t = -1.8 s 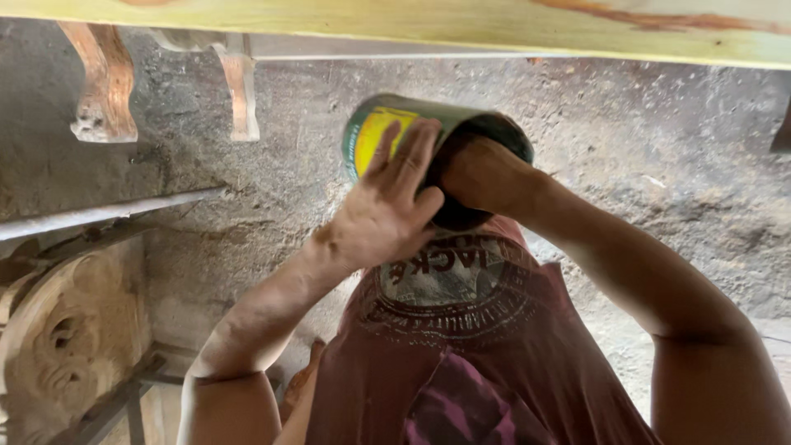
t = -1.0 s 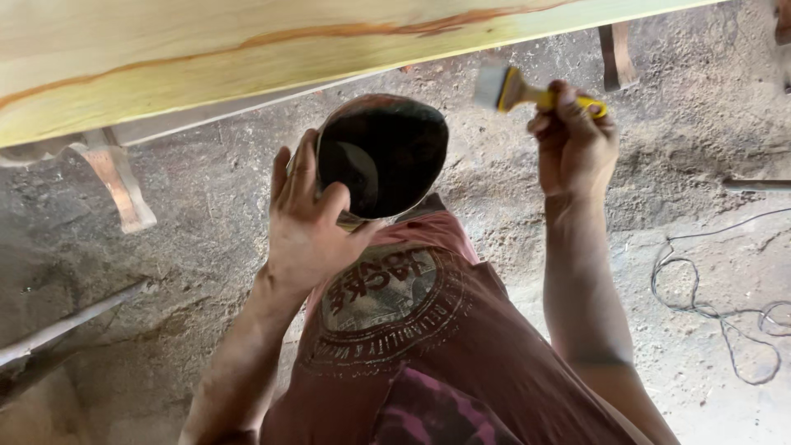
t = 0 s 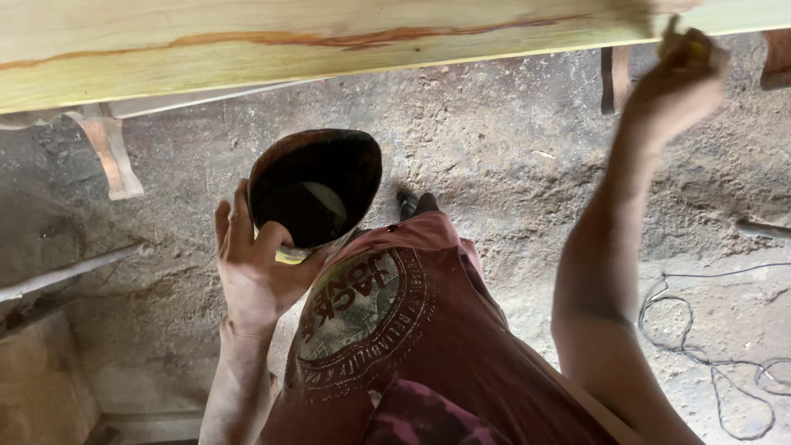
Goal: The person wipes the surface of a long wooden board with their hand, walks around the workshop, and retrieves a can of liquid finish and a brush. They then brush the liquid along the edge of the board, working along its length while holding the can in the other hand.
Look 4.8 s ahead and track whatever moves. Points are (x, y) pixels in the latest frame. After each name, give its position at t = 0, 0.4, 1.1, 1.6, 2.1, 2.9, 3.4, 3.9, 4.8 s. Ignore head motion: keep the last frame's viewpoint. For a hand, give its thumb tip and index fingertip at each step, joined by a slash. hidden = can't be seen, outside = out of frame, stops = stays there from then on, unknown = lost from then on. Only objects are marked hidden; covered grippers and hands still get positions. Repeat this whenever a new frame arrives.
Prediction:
green and yellow metal can: (314, 194) (330, 178) (317, 177) (303, 181) (312, 180) (348, 218) (401, 203) (525, 153) (486, 130)
yellow-handled paintbrush: (680, 37) (538, 56) (488, 91) (679, 75) (461, 83) (452, 146) (446, 187) (651, 142) (646, 24)
left hand: (332, 241)/(288, 232) (347, 226)/(300, 216) (330, 225)/(290, 216) (319, 231)/(281, 221) (335, 230)/(288, 224) (381, 259)/(356, 246) (431, 257)/(399, 232) (515, 205)/(480, 192) (502, 194)/(472, 199)
right hand: (695, 25)/(671, 35) (559, 47)/(536, 54) (503, 90)/(488, 99) (683, 65)/(672, 67) (474, 82)/(461, 64) (401, 208)/(405, 206) (445, 190)/(440, 187) (692, 135)/(680, 132) (679, 35)/(659, 36)

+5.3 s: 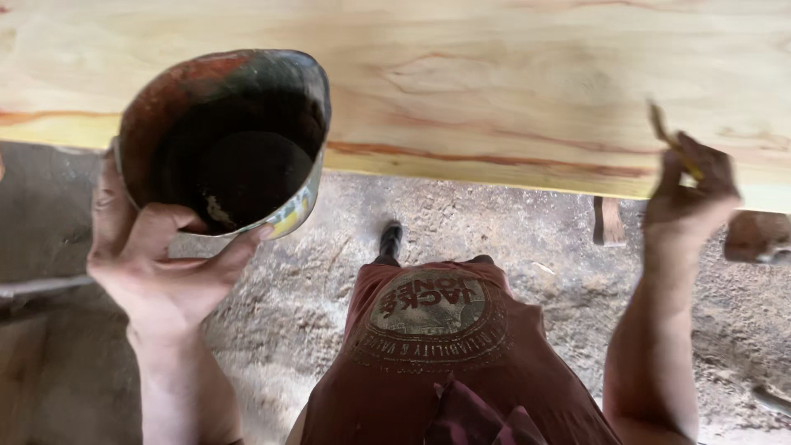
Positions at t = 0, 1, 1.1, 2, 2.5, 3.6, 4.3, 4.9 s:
green and yellow metal can: (225, 146) (137, 100) (137, 97) (152, 118) (118, 113) (135, 112) (434, 222) (509, 291)
yellow-handled paintbrush: (671, 142) (375, 9) (421, 12) (622, 16) outside (706, 169) (782, 309) outside
left hand: (240, 213)/(194, 218) (100, 172)/(140, 215) (103, 169)/(143, 216) (113, 176)/(151, 207) (85, 190)/(131, 216) (101, 182)/(142, 210) (439, 288)/(408, 278) (505, 348)/(484, 345)
right hand: (675, 149)/(685, 143) (383, 32)/(374, 22) (430, 38)/(417, 29) (629, 31)/(619, 20) (356, 14)/(346, 8) (715, 186)/(712, 168) outside (497, 282)/(499, 285)

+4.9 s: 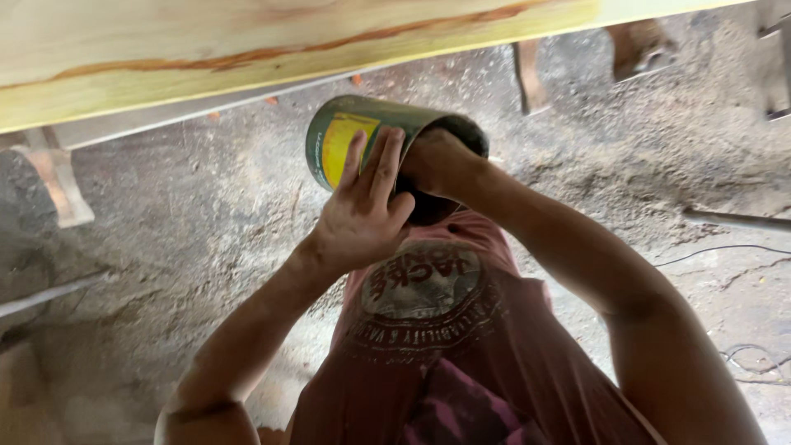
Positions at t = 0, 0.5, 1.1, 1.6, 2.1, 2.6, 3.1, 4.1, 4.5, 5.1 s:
green and yellow metal can: (393, 155) (536, 118) (499, 125) (481, 126) (460, 107) (468, 105) (495, 112) (543, 108) (590, 105) (651, 82)
yellow-handled paintbrush: (608, 99) (613, 88) (607, 2) (656, 6) (703, 10) (667, 36) (729, 26) (607, 121) (708, 57) outside
left hand: (402, 201)/(385, 204) (537, 175)/(500, 158) (510, 174)/(474, 166) (494, 173)/(460, 164) (467, 163)/(445, 161) (473, 160)/(451, 157) (499, 159)/(472, 158) (562, 156)/(533, 154) (601, 159)/(579, 147) (624, 152)/(599, 125)
right hand: (411, 165)/(414, 167) (635, 81)/(625, 81) outside (692, 4)/(659, 4) (709, 4)/(698, 9) (673, 34)/(663, 38) (753, 33)/(731, 37) (614, 123)/(606, 125) (549, 127)/(548, 136) outside

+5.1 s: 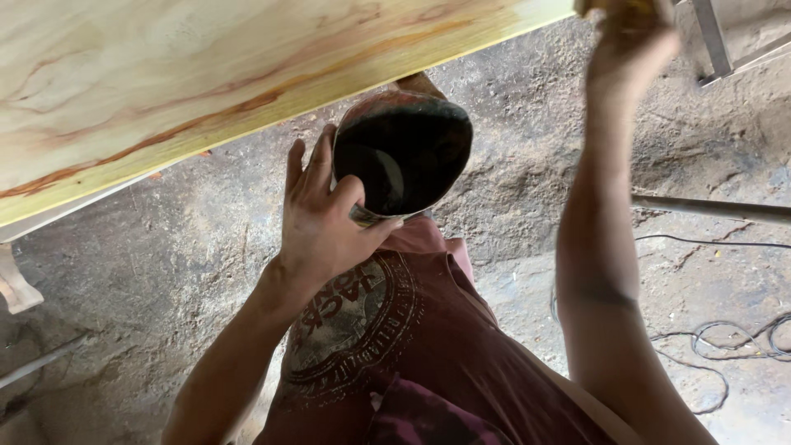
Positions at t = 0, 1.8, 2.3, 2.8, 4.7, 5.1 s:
green and yellow metal can: (399, 156) (382, 162) (378, 165) (372, 165) (310, 197) (247, 228)
yellow-handled paintbrush: (596, 5) hidden hidden hidden hidden (353, 76)
left hand: (397, 218)/(355, 204) (385, 223)/(344, 206) (382, 226)/(343, 205) (378, 227)/(338, 206) (327, 240)/(284, 233) (271, 260)/(236, 271)

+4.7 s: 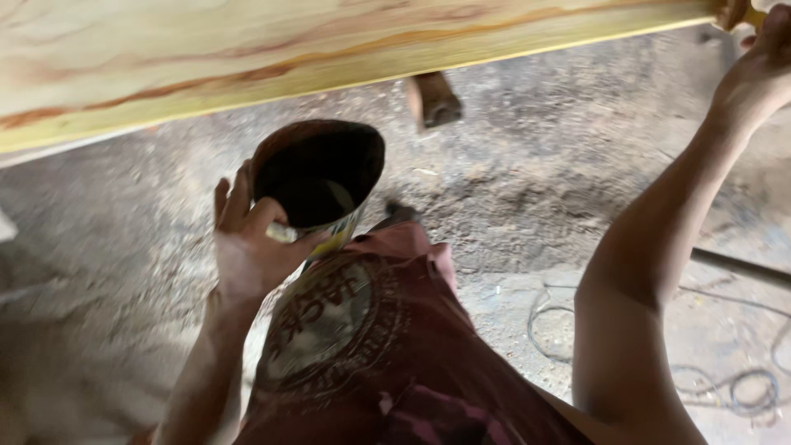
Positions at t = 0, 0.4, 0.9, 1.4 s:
green and yellow metal can: (315, 185) (242, 206) (186, 248) (146, 264)
yellow-handled paintbrush: hidden (384, 63) (425, 48) (401, 71)
left hand: (325, 234)/(281, 219) (262, 245)/(221, 252) (212, 268)/(175, 281) (172, 287)/(135, 291)

